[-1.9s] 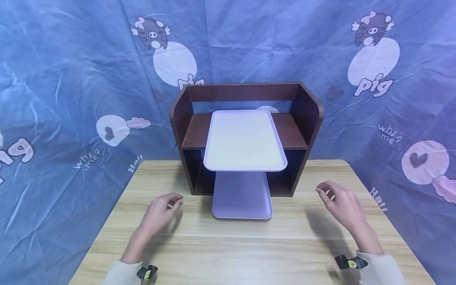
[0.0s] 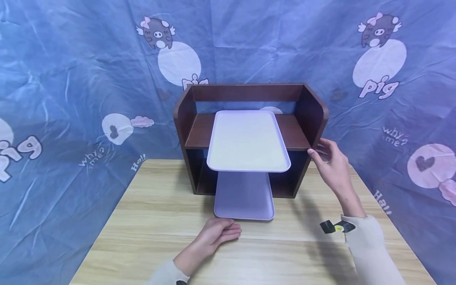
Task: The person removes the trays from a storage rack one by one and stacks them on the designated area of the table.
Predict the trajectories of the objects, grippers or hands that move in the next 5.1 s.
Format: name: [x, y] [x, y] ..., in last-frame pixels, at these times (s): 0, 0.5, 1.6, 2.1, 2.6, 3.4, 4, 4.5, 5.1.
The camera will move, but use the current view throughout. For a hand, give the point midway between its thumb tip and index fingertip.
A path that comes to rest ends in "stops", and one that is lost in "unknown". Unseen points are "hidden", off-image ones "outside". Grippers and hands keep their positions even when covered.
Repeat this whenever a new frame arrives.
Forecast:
left hand: [238, 226] [242, 221] [235, 210] [232, 208] [231, 207] [230, 205] [221, 200] [215, 198] [208, 196]

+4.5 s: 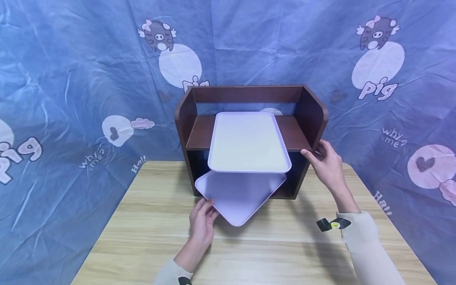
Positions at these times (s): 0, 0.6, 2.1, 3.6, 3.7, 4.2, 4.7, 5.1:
lavender plastic tray: [241, 188] [239, 188] [239, 198] [245, 209] [245, 211] [245, 217] [246, 223] [247, 227]
left hand: [216, 200] [208, 198] [198, 200] [200, 205] [201, 205] [202, 210] [203, 215] [207, 217]

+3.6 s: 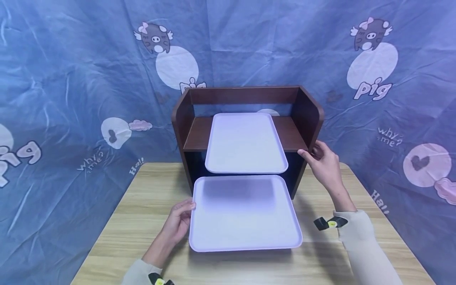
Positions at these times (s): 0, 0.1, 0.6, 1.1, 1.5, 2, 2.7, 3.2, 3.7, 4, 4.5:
lavender plastic tray: [243, 210] [243, 211] [244, 218] [244, 224] [246, 228] [246, 233] stops
left hand: [198, 206] [199, 206] [200, 211] [201, 215] [205, 218] [207, 221] [207, 225] [204, 226] stops

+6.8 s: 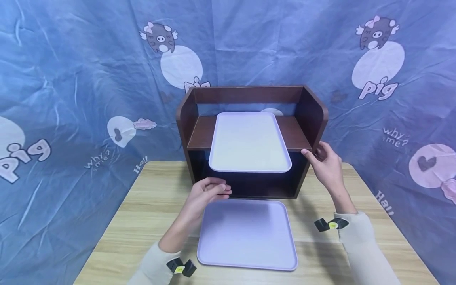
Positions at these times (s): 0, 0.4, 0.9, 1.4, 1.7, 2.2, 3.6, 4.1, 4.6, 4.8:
left hand: [229, 186] [236, 179] [246, 173] [248, 167] [250, 165] [249, 164] [231, 165] [224, 165] [216, 165] [213, 165]

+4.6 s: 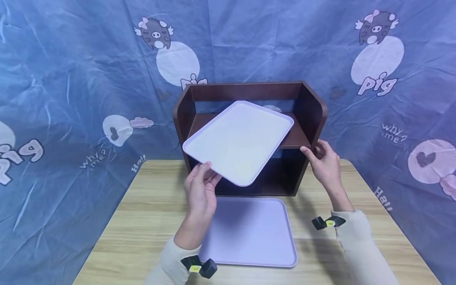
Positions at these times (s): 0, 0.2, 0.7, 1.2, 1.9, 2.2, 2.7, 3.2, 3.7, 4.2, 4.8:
pale lavender tray with whitish surface: [239, 140] [240, 142] [241, 146] [244, 150] [244, 158] [246, 164] [249, 169] [246, 181] [246, 190] [246, 198] [245, 207]
left hand: [214, 164] [211, 164] [204, 161] [197, 160] [189, 161] [190, 163] [191, 167] [192, 175] [193, 184] [197, 191] [199, 201]

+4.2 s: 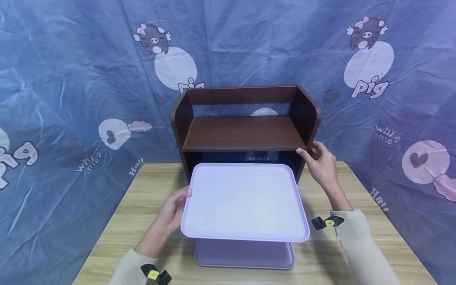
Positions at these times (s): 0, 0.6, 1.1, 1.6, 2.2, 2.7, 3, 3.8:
pale lavender tray with whitish surface: [244, 199] [243, 208] [242, 217] [242, 221] [243, 227] [244, 229] stops
left hand: [195, 193] [197, 203] [199, 211] [202, 215] [206, 219] [205, 222] [203, 223] [205, 227]

